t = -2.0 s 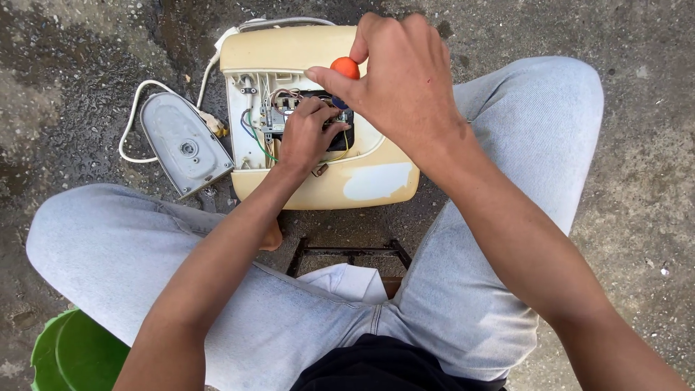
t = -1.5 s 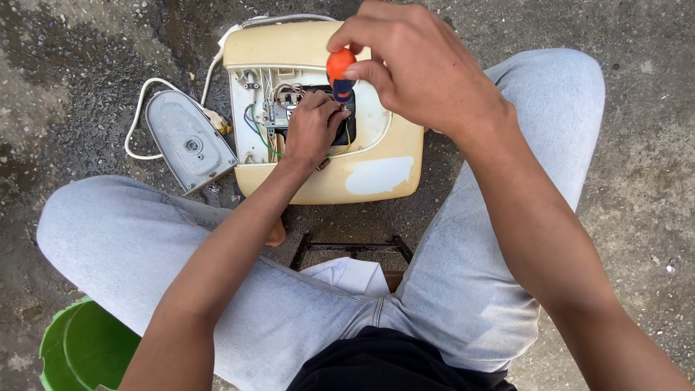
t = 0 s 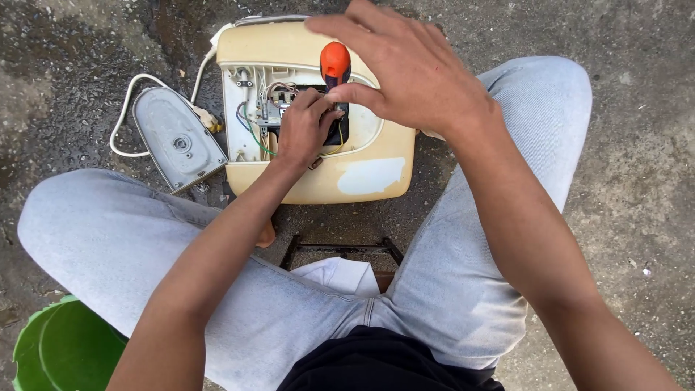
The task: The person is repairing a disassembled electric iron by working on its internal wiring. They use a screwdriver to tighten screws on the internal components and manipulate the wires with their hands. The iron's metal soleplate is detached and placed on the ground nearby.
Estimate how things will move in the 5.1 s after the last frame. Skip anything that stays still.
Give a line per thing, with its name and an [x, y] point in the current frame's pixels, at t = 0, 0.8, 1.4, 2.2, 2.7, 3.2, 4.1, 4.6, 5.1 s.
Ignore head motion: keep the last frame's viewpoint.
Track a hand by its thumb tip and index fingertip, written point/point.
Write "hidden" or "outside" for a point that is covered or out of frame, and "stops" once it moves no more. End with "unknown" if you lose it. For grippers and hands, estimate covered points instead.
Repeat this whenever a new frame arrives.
orange and blue screwdriver: [335, 76] [349, 68] [345, 78] stops
left hand: [335, 113]/[332, 103] [345, 142]/[338, 154] [343, 140]/[340, 147] [345, 140]/[345, 147] [342, 137]/[341, 145] [337, 140]/[337, 147] [343, 136]/[338, 147] stops
right hand: [332, 99]/[319, 19] [330, 68]/[340, 27] [323, 61]/[353, 68] [318, 73]/[336, 67] [317, 76]/[333, 71] [318, 77]/[335, 70] [316, 79]/[333, 74] stops

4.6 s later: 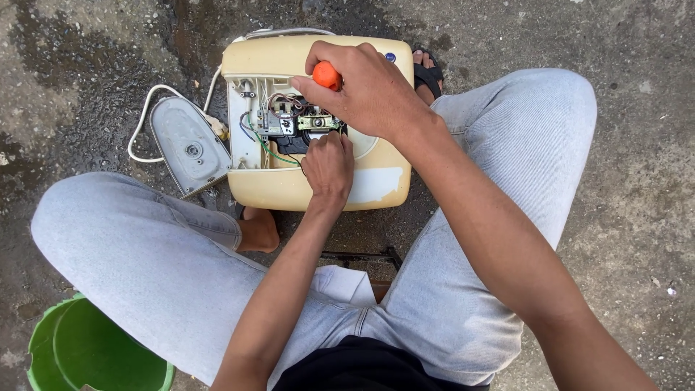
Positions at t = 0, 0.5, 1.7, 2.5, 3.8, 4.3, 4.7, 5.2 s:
orange and blue screwdriver: [328, 79] [329, 79] [331, 76] [317, 99] [324, 92] [319, 94] [333, 91] [344, 101]
right hand: [297, 86]/[317, 81] [301, 86]/[319, 82] [303, 82]/[324, 58] [329, 88]/[293, 35] [292, 107]/[316, 29] [330, 96]/[316, 44] [334, 98]/[302, 33] [311, 75]/[358, 17]

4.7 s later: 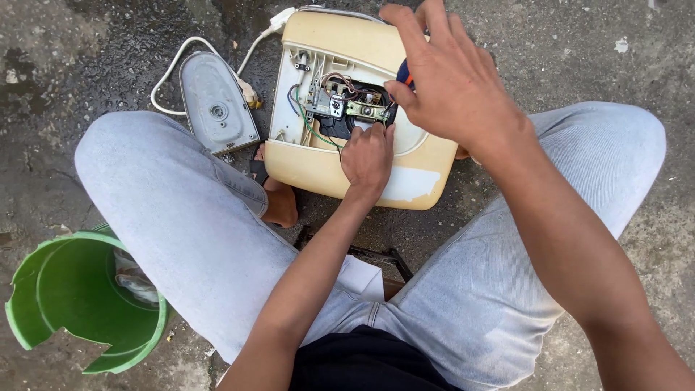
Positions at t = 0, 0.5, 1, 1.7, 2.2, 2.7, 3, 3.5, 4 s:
orange and blue screwdriver: [404, 78] [408, 91] [415, 84] [402, 95] [392, 104] [393, 93] [393, 87] stops
right hand: [401, 85]/[392, 10] [383, 56]/[448, 8] [400, 36]/[452, 17] [381, 48]/[404, 28] [416, 102]/[393, 44] [376, 70]/[403, 50] [405, 99]/[388, 58] [388, 64]/[411, 46] [400, 104]/[383, 68]

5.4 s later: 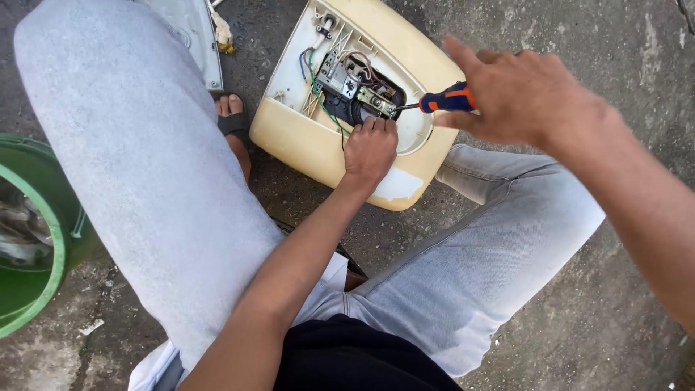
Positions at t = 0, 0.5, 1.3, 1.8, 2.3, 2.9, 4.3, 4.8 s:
orange and blue screwdriver: [432, 103] [425, 100] [433, 97] [428, 95] [419, 101] [409, 104] [461, 90] [454, 102]
left hand: [382, 131]/[381, 132] [383, 130]/[384, 134] [388, 127]/[388, 130] [388, 128]/[389, 132] [390, 128]/[393, 135] [399, 120]/[391, 126] [366, 143]/[355, 131] [368, 135]/[355, 119]
right hand: [436, 118]/[450, 31] [437, 95]/[474, 104] [436, 101]/[476, 98] [431, 100]/[471, 84] [460, 96]/[463, 101] [435, 100]/[445, 107] [459, 100]/[489, 94] [448, 112]/[470, 100]

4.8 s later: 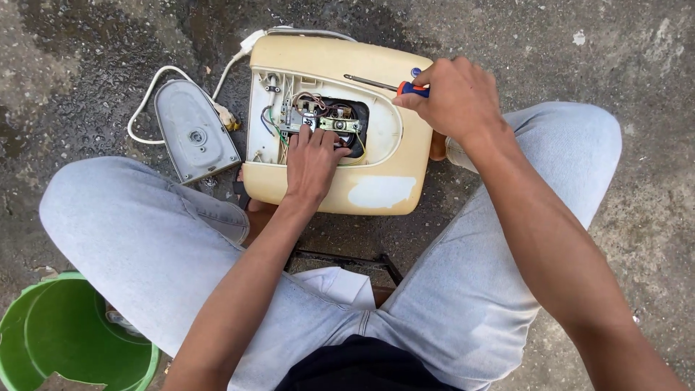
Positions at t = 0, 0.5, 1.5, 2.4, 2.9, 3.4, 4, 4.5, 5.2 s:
orange and blue screwdriver: [404, 89] [399, 90] [388, 91] [374, 101] stops
left hand: [348, 149]/[332, 140] [335, 134]/[335, 135] [331, 130]/[335, 137] [332, 135]/[331, 139] [335, 138]/[333, 142] [332, 141]/[329, 141] [341, 136]/[333, 140] [349, 137]/[335, 144] [352, 137]/[339, 147]
right hand: [400, 102]/[422, 79] [396, 100]/[416, 82] [383, 102]/[412, 96] [376, 113]/[387, 109] [377, 114]/[387, 109] [372, 115]/[384, 106] stops

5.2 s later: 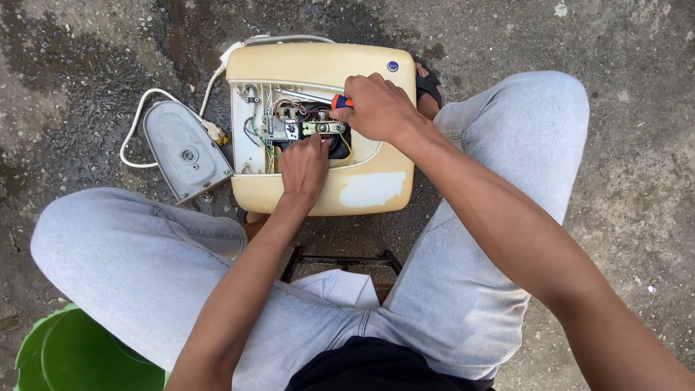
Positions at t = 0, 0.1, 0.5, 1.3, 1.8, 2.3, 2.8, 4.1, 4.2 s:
orange and blue screwdriver: [337, 102] [339, 102] [369, 129] [361, 122] [346, 117] [335, 115] [331, 117] [339, 112] [340, 112]
left hand: [330, 141]/[318, 151] [332, 142]/[319, 151] [323, 164]/[315, 141] [319, 155]/[314, 156] [322, 153]/[313, 160] [318, 151]/[313, 156] [307, 146]/[306, 148] [322, 156]/[316, 151] [321, 156]/[317, 152]
right hand: [341, 115]/[352, 105] [342, 115]/[354, 106] [372, 137]/[386, 131] [357, 133]/[376, 128] [336, 137]/[354, 128] [328, 134]/[338, 129] [313, 133]/[324, 135] [326, 141]/[333, 132] [327, 141]/[333, 132]

